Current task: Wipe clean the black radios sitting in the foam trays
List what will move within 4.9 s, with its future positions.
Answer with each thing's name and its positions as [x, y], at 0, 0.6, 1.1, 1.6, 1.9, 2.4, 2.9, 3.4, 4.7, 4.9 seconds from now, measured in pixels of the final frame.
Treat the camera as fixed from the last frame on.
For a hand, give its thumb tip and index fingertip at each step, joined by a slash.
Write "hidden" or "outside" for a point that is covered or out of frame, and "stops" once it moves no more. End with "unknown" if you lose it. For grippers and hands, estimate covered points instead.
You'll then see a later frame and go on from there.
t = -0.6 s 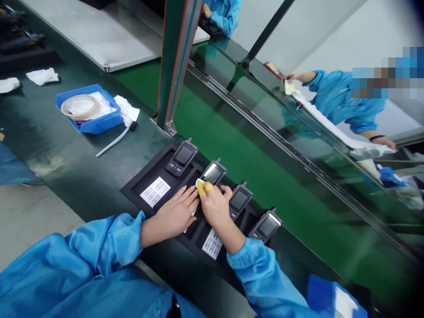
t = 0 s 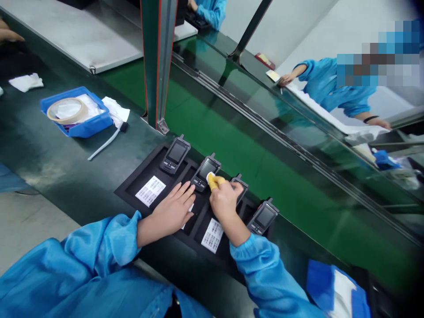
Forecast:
small white wipe: [210, 177] [201, 177] [184, 153] [178, 147] [166, 165] [175, 154] [180, 158] [175, 155] [154, 180] [203, 197]
left hand: [192, 212]/[195, 197] [174, 205]/[179, 199] [160, 197]/[167, 184] [161, 199]/[166, 185] [162, 199]/[166, 185] [162, 199]/[166, 185] [162, 199]/[166, 185] [162, 199]/[166, 185] [145, 192]/[149, 181] [146, 191]/[148, 180]
right hand: [216, 189]/[208, 189] [207, 187]/[200, 187] [195, 161]/[187, 159] [183, 160]/[178, 163] [174, 168]/[171, 171] [182, 165]/[178, 167] [186, 170]/[181, 172] [181, 164]/[177, 167] [164, 186]/[160, 190] [218, 211]/[208, 210]

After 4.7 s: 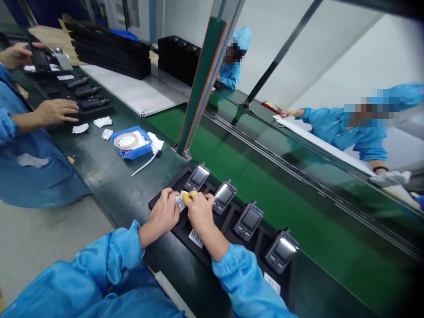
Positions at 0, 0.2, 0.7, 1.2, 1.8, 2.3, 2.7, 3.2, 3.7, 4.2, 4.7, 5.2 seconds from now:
small white wipe: [184, 194] [225, 213] outside outside outside stops
small white wipe: hidden hidden outside outside outside [310, 257] [285, 254] [260, 212] [258, 221] [245, 230] [234, 189] [229, 192]
left hand: [176, 203]/[179, 194] [177, 202]/[179, 194] [196, 219]/[198, 214] [196, 232]/[199, 228] [207, 223]/[207, 223] [199, 228]/[202, 225] [199, 228]/[202, 225] [198, 231]/[202, 229] [223, 247]/[229, 247] [248, 270]/[247, 245] [222, 234]/[217, 214] [221, 235]/[217, 215]
right hand: [192, 201]/[187, 204] [241, 230]/[230, 228] outside outside outside [319, 277]/[303, 261] [294, 270]/[279, 262] [268, 221]/[256, 217] [266, 231]/[255, 227] [258, 238]/[246, 231] [243, 198]/[233, 194] [237, 202]/[226, 198]

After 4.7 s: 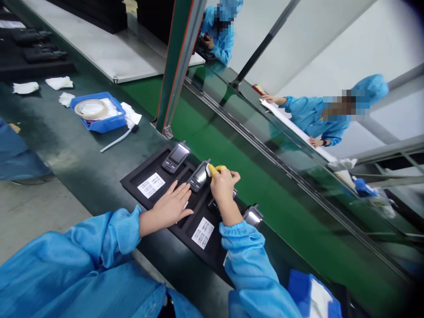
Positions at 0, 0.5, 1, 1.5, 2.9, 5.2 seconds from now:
small white wipe: [209, 169] [205, 172] [204, 180] [187, 155] [276, 253] [290, 270]
black foam tray of radios: [192, 208] [192, 208] [192, 208] [192, 208] [192, 208] [296, 158]
black foam tray of radios: [341, 302] hidden hidden hidden hidden outside
left hand: [193, 211]/[191, 193] [193, 212]/[191, 194] [191, 211]/[191, 193] [173, 193]/[171, 178] [167, 189]/[167, 182] [325, 217]/[328, 210]
right hand: [217, 177]/[209, 174] [211, 181]/[202, 178] [211, 183]/[205, 177] [194, 161]/[187, 157] [279, 263]/[271, 253] outside

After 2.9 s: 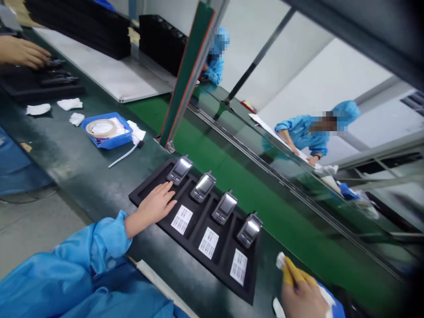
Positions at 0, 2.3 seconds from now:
small white wipe: [281, 261] [295, 278]
black foam tray of radios: [197, 225] [287, 168]
left hand: [175, 201]/[174, 194] [319, 221]/[321, 215]
right hand: [285, 269]/[276, 260] outside

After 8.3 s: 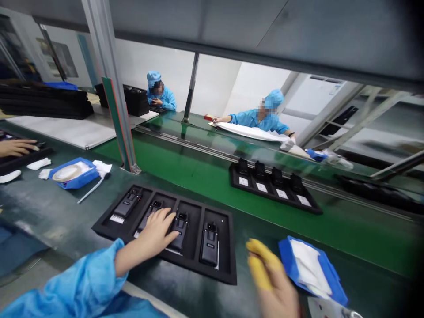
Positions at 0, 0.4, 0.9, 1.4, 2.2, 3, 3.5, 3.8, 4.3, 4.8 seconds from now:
black radio: [210, 244] [210, 244] [210, 240] [210, 238] [215, 235] [231, 239] [220, 242] [218, 243] [216, 249] [217, 215]
black radio: [178, 232] [178, 232] [190, 225] [194, 218] [186, 222] [183, 215] [190, 221] [189, 221] [191, 229] [194, 205]
left hand: [176, 230]/[177, 215] [184, 244]/[176, 221] [185, 236]/[185, 208] [195, 230]/[185, 207] [187, 226]/[182, 209] [179, 218]/[186, 201] [196, 244]/[188, 201] [193, 244]/[186, 202] [188, 237]/[193, 212] [199, 202]/[196, 198]
right hand: [243, 259]/[246, 247] [207, 250]/[214, 246] [206, 248]/[224, 237] [204, 249]/[221, 236] [211, 237]/[222, 227] [233, 238]/[227, 227] [224, 243]/[220, 236] [222, 245]/[218, 239] [221, 253]/[222, 238] [219, 213]/[225, 204]

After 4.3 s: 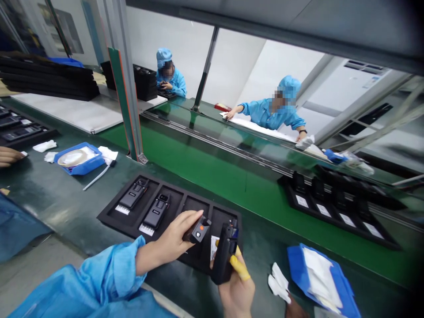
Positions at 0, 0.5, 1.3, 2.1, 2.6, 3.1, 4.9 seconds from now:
black radio: [225, 253] [226, 214] [217, 218] stops
black radio: [199, 230] [201, 202] [194, 207] stops
black radio: [156, 212] [156, 212] [156, 212] [158, 207] [163, 209] [168, 214] [177, 219]
black radio: [133, 194] [133, 194] [133, 194] [141, 194] [134, 196] [146, 202] [141, 207]
left hand: [197, 239]/[204, 213] [207, 200]/[204, 195] [137, 208]/[130, 190] [139, 204]/[140, 182] [139, 200]/[144, 195] [151, 220]/[153, 190] [142, 212]/[140, 194]
right hand: [230, 257]/[231, 241] [228, 213]/[234, 203] [153, 222]/[166, 217] [155, 217]/[167, 200] [161, 220]/[173, 201] [163, 225]/[177, 206] [170, 233]/[186, 218]

